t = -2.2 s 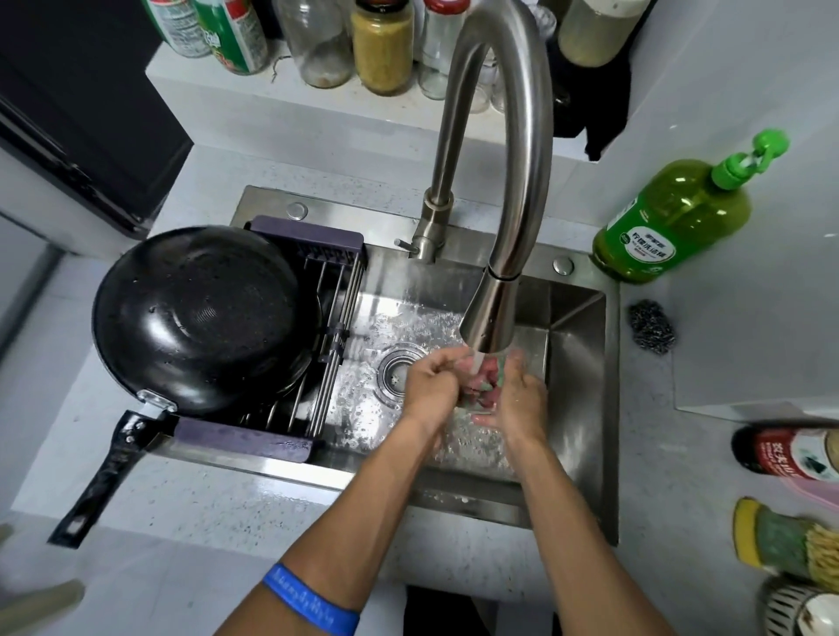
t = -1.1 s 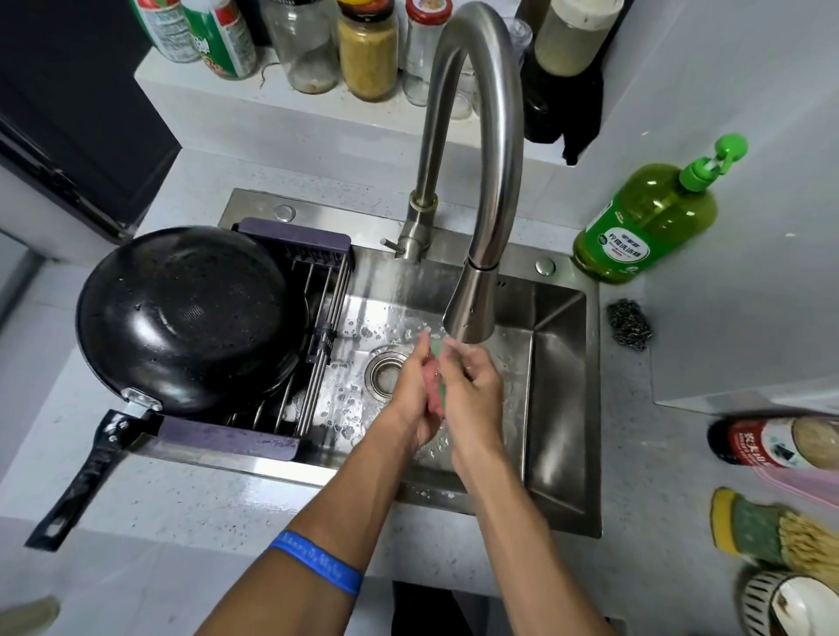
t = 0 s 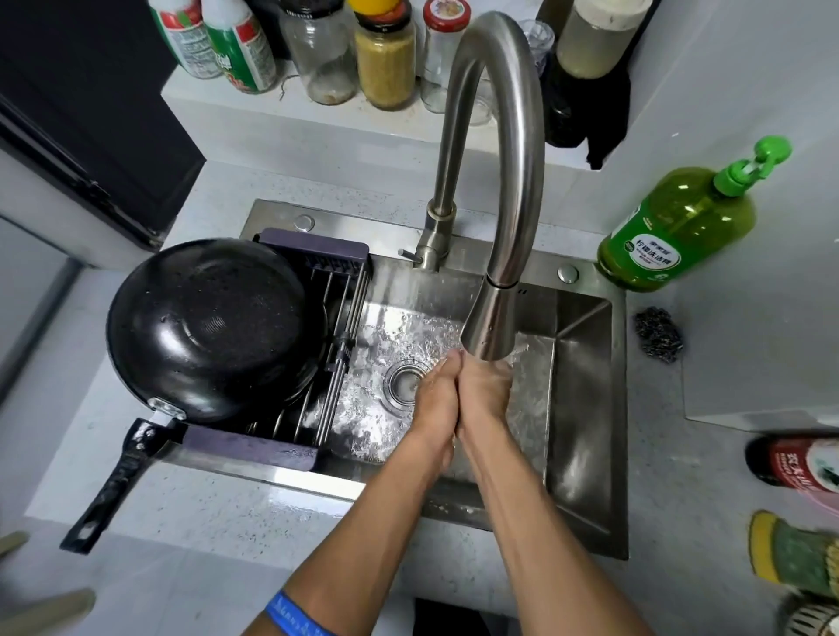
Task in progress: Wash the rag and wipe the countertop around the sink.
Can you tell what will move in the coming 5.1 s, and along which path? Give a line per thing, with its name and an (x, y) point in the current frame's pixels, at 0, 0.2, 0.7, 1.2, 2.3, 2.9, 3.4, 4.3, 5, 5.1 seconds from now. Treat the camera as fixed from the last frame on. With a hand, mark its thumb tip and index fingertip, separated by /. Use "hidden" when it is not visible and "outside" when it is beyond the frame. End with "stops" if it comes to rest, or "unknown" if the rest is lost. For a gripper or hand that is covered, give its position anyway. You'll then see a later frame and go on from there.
pink and green rag: (468, 387) (467, 388) (458, 404) (463, 380) (467, 388) (459, 401) hidden hidden (458, 399) (459, 400)
left hand: (454, 355)/(485, 368) (465, 367)/(477, 373) (463, 367)/(476, 389) (464, 386)/(468, 371) (435, 375)/(450, 388) (445, 377)/(430, 380) (451, 379)/(466, 383) (464, 360)/(476, 386) (447, 355)/(466, 374) (473, 350)/(482, 367)
right hand: (455, 355)/(454, 359) (487, 355)/(466, 369) (466, 375)/(468, 366) (480, 376)/(489, 347) (487, 364)/(491, 351) (479, 419)/(485, 427) (451, 354)/(452, 365) (482, 380)/(493, 381) (454, 353)/(452, 363) (459, 361)/(451, 362)

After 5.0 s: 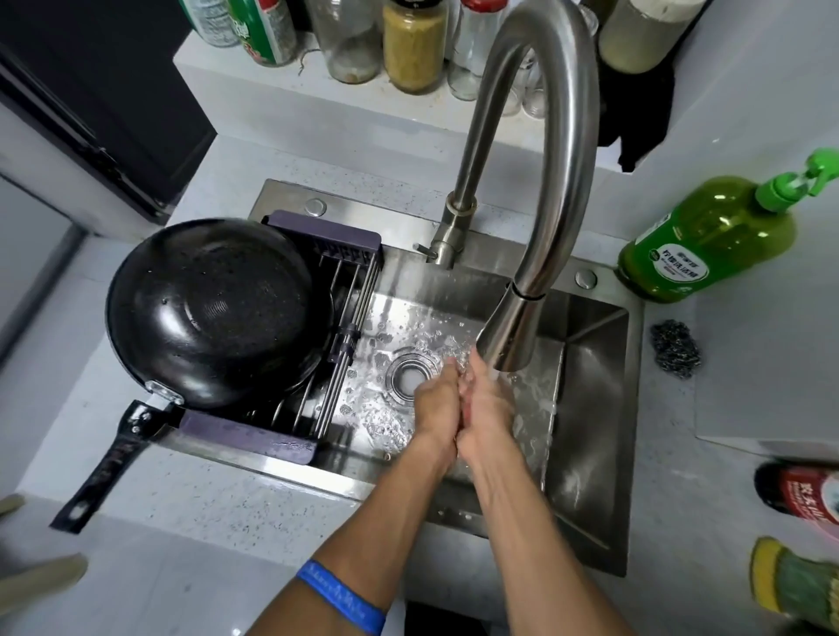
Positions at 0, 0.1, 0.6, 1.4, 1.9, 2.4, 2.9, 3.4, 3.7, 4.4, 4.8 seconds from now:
pink and green rag: (465, 404) (467, 405) (472, 408) (459, 457) (312, 503) (281, 481) (241, 451) (265, 498) (332, 556) (700, 513) (717, 443)
left hand: (457, 357)/(475, 380) (485, 355)/(492, 372) (459, 361)/(477, 380) (451, 425)/(456, 424) (366, 460)/(364, 478) (297, 448)/(301, 454) (285, 389)/(304, 394) (313, 405)/(322, 430) (376, 495)/(348, 488) (613, 451)/(627, 443) (694, 388)/(698, 359)
right hand: (464, 355)/(461, 366) (469, 364)/(459, 365) (474, 370)/(471, 375) (483, 416)/(473, 402) (354, 427)/(349, 442) (378, 346)/(356, 380) (351, 387)/(339, 374) (428, 440)/(384, 440) (436, 457)/(383, 491) (708, 518)/(703, 510) (729, 490)/(724, 491)

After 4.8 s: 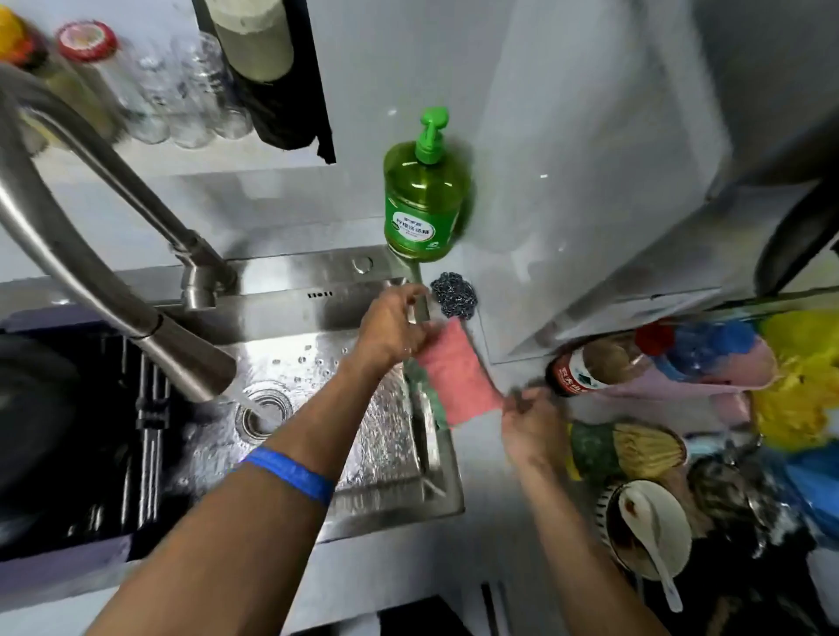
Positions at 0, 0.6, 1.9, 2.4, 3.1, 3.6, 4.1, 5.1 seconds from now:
pink and green rag: (452, 374) (454, 338) (413, 363) stops
steel pull-out faucet spray head: (187, 359) (187, 359) (216, 330) (346, 333) (177, 456) (158, 394) (149, 344) (308, 393)
left hand: (438, 332)/(436, 305) (322, 471)/(327, 457) (98, 565)/(124, 547) (99, 572)/(135, 541) (98, 565)/(132, 546) (106, 561)/(128, 552) (103, 558)/(128, 549) (92, 565)/(133, 547)
right hand: (506, 401)/(507, 402) (387, 355)/(380, 347) (184, 340)/(204, 319) (324, 334)/(345, 343) (157, 461)/(175, 470) (138, 399)/(149, 397) (130, 358)/(139, 345) (278, 390)/(309, 398)

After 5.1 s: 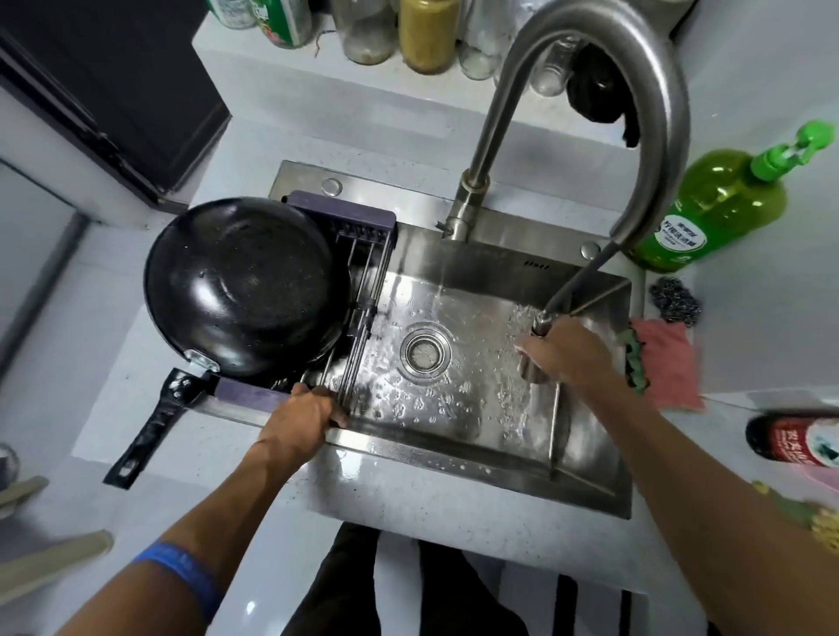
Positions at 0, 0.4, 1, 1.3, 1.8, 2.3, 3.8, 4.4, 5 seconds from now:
steel pull-out faucet spray head: (537, 351) (469, 331) (456, 314) (456, 314) (467, 334) (467, 353) (467, 305) (434, 282) (396, 326)
right hand: (515, 338)/(533, 356) (456, 330)/(459, 339) (441, 317)/(443, 324) (442, 319)/(443, 327) (453, 333)/(455, 344) (450, 348)/(454, 359) (454, 308)/(458, 315) (425, 285)/(426, 276) (385, 328)/(387, 333)

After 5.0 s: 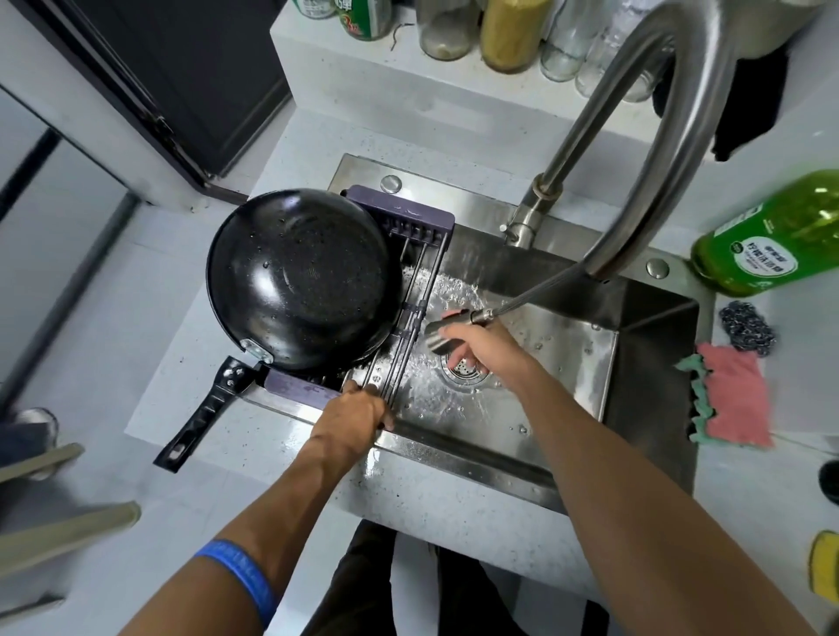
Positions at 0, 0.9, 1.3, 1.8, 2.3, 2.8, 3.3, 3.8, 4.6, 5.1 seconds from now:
steel pull-out faucet spray head: (454, 332) (555, 368) (576, 400) (570, 394) (497, 388) (511, 388) (542, 342) (538, 338) (495, 375) (581, 294)
left hand: (378, 422)/(396, 420) (395, 428)/(405, 427) (382, 426)/(397, 411) (376, 416)/(398, 409) (381, 422)/(398, 407) (372, 417)/(397, 406) (380, 416)/(395, 400) (382, 414)/(398, 398) (390, 426)/(398, 405) (404, 454)/(405, 417)
right hand: (443, 333)/(443, 337) (540, 359)/(548, 367) (562, 389)/(572, 396) (554, 388)/(559, 400) (497, 388)/(499, 398) (498, 385)/(501, 393) (516, 343)/(517, 342) (522, 343)/(525, 337) (471, 367)/(481, 376) (570, 261)/(566, 286)

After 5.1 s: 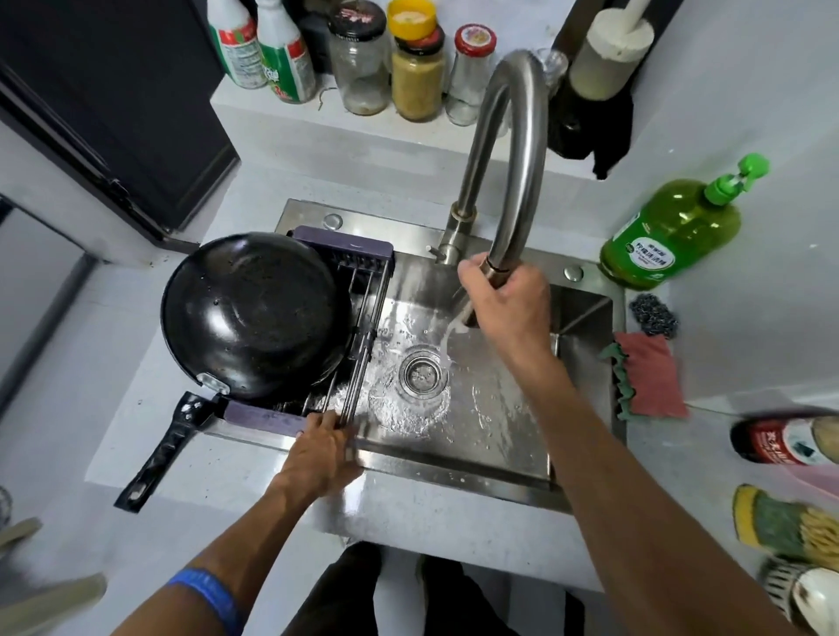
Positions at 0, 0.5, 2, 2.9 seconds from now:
steel pull-out faucet spray head: (482, 295) (467, 301) (463, 297) (463, 291)
left hand: (362, 464)/(362, 431) (392, 327)/(390, 322) (428, 251)/(429, 255) (440, 256)/(447, 248)
right hand: (468, 269)/(471, 290) (449, 279)/(452, 282) (449, 284)/(446, 268) (450, 282)/(446, 268)

